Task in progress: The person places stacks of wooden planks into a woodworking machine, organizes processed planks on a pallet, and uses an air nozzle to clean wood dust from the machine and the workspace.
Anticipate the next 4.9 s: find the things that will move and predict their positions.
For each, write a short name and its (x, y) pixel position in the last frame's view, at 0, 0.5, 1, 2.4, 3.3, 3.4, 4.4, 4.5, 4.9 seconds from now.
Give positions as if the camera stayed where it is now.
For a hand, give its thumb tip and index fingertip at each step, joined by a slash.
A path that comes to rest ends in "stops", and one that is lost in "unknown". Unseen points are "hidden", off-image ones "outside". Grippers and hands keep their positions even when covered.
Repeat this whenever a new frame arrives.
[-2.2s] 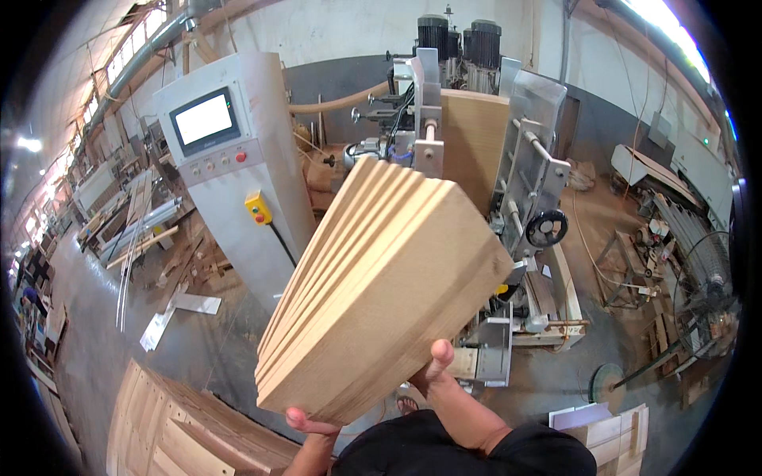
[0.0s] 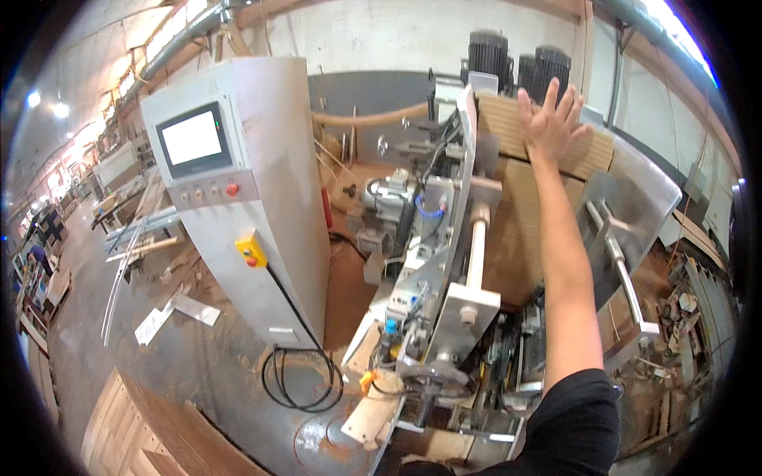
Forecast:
right hand: (522, 92)/(556, 78) (527, 105)/(566, 95) (568, 332)/(564, 320) outside outside outside (410, 466)/(410, 470) (411, 467)/(412, 472) outside

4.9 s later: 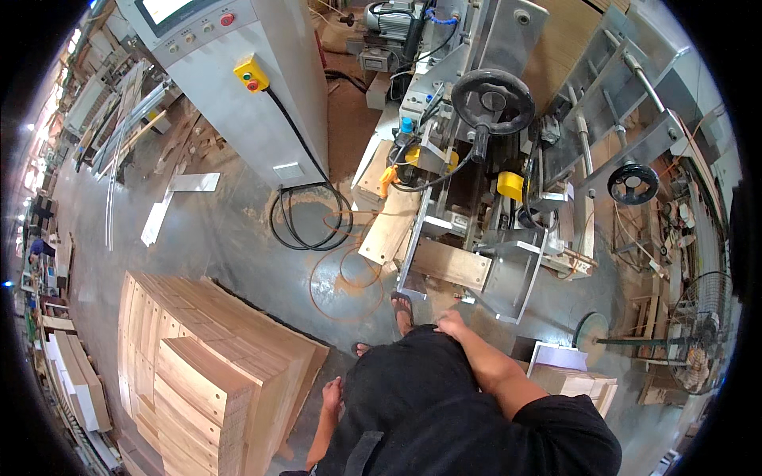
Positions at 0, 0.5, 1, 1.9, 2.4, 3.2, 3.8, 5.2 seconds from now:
stack of drilled wooden planks: (451, 264) (451, 264) (451, 264) (451, 264) (451, 264) (451, 264) (451, 264) (471, 267)
left hand: (341, 375)/(343, 380) (330, 358)/(333, 361) (330, 355)/(332, 360) (347, 374)/(351, 382) (300, 307)/(331, 285) (309, 345)/(327, 347) (308, 349)/(312, 353) (375, 421)/(378, 425)
right hand: (440, 323)/(439, 314) (426, 322)/(429, 320) (442, 326)/(442, 324) (429, 325)/(430, 327) (290, 350)/(264, 318) (453, 337)/(454, 341) (447, 307)/(448, 311) (464, 266)/(451, 277)

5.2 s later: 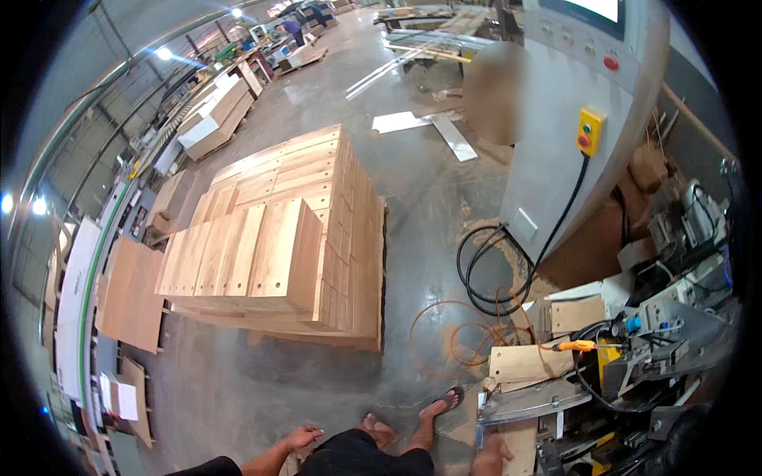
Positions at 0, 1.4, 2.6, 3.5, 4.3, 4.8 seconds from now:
stack of drilled wooden planks: (517, 450) (255, 328) (140, 311) (140, 254) (175, 210) (195, 199)
left hand: (325, 431)/(321, 431) (245, 414)/(249, 411) (194, 428)/(199, 428) (170, 342)/(176, 345) (159, 219)/(172, 221) (189, 191)/(198, 188)
right hand: (516, 444)/(499, 435) (252, 334)/(256, 317) (138, 297)/(141, 305) (139, 252)/(148, 251) (173, 209)/(182, 213) (190, 205)/(200, 211)

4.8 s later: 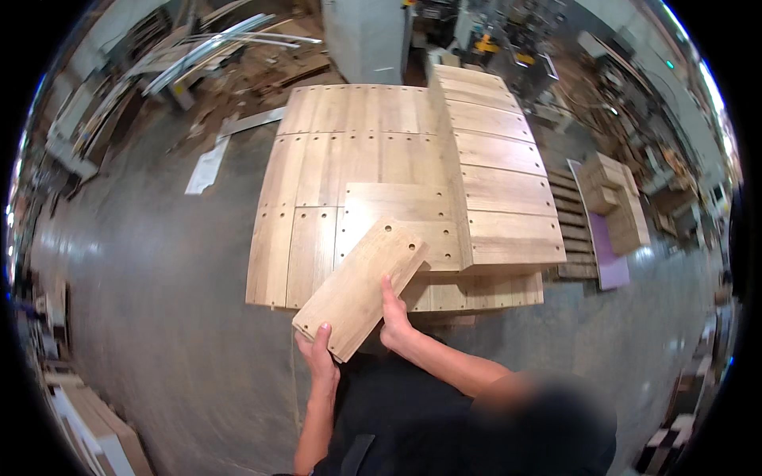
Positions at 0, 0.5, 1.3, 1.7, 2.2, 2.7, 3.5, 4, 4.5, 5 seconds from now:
stack of drilled wooden planks: (360, 289) (362, 254) (371, 240) (371, 238) (373, 238) (372, 241) (374, 242) (375, 239) (404, 241) (405, 239)
left hand: (326, 327)/(311, 317) (312, 252)/(313, 245) (321, 238)/(323, 235) (315, 273)/(308, 243) (310, 264)/(306, 249) (312, 270)/(308, 257) (315, 269)/(306, 263) (317, 234)/(322, 239) (350, 235)/(345, 247) (346, 229)/(351, 243)
right hand: (386, 278)/(378, 288) (399, 282)/(405, 288) (424, 263)/(433, 253) (430, 277)/(437, 261) (431, 275)/(440, 267) (429, 278)/(438, 267) (435, 277)/(441, 272) (429, 279)/(443, 277) (427, 282)/(439, 280) (421, 283)/(435, 281)

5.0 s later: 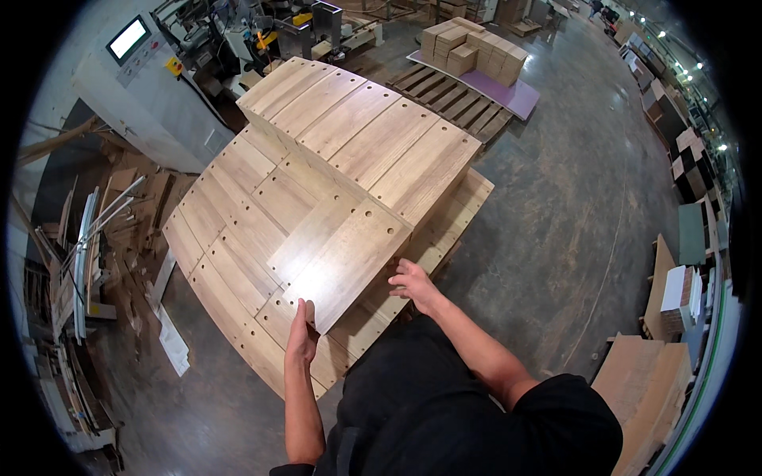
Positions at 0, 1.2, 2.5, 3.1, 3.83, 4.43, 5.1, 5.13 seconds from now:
stack of drilled wooden planks: (345, 262) (361, 260) (346, 263) stops
left hand: (300, 300)/(315, 303) (349, 233)/(338, 249) (291, 314)/(312, 298) (310, 349)/(322, 346) (463, 295)/(461, 294) (505, 216)/(501, 229) (485, 171)/(481, 181) (481, 171)/(477, 181)
right hand: (392, 278)/(400, 262) (347, 288)/(351, 289) (464, 363)/(465, 367) (484, 351)/(483, 350) (546, 329)/(545, 325) (588, 272)/(581, 270) (561, 206)/(559, 208) (560, 203)/(559, 204)

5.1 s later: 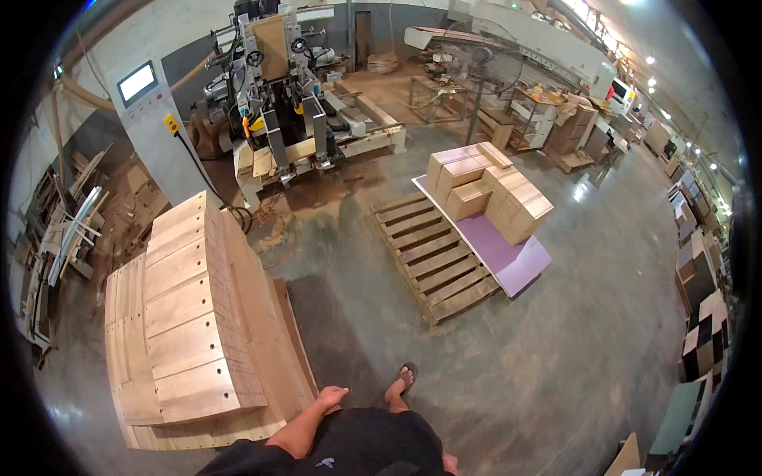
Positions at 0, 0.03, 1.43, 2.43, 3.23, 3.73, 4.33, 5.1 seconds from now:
left hand: (348, 390)/(346, 395) (345, 388)/(342, 392) (306, 242)/(307, 250) (297, 206)/(301, 211) (294, 212)/(296, 217) (294, 213)/(295, 221) (296, 215)/(297, 221) (296, 219)/(296, 227)
right hand: (442, 453)/(440, 452) (445, 448)/(443, 448) (405, 242)/(405, 246) (366, 180)/(367, 184) (364, 206)/(365, 212) (362, 201)/(365, 207) (365, 205)/(367, 210) (365, 206)/(368, 213)

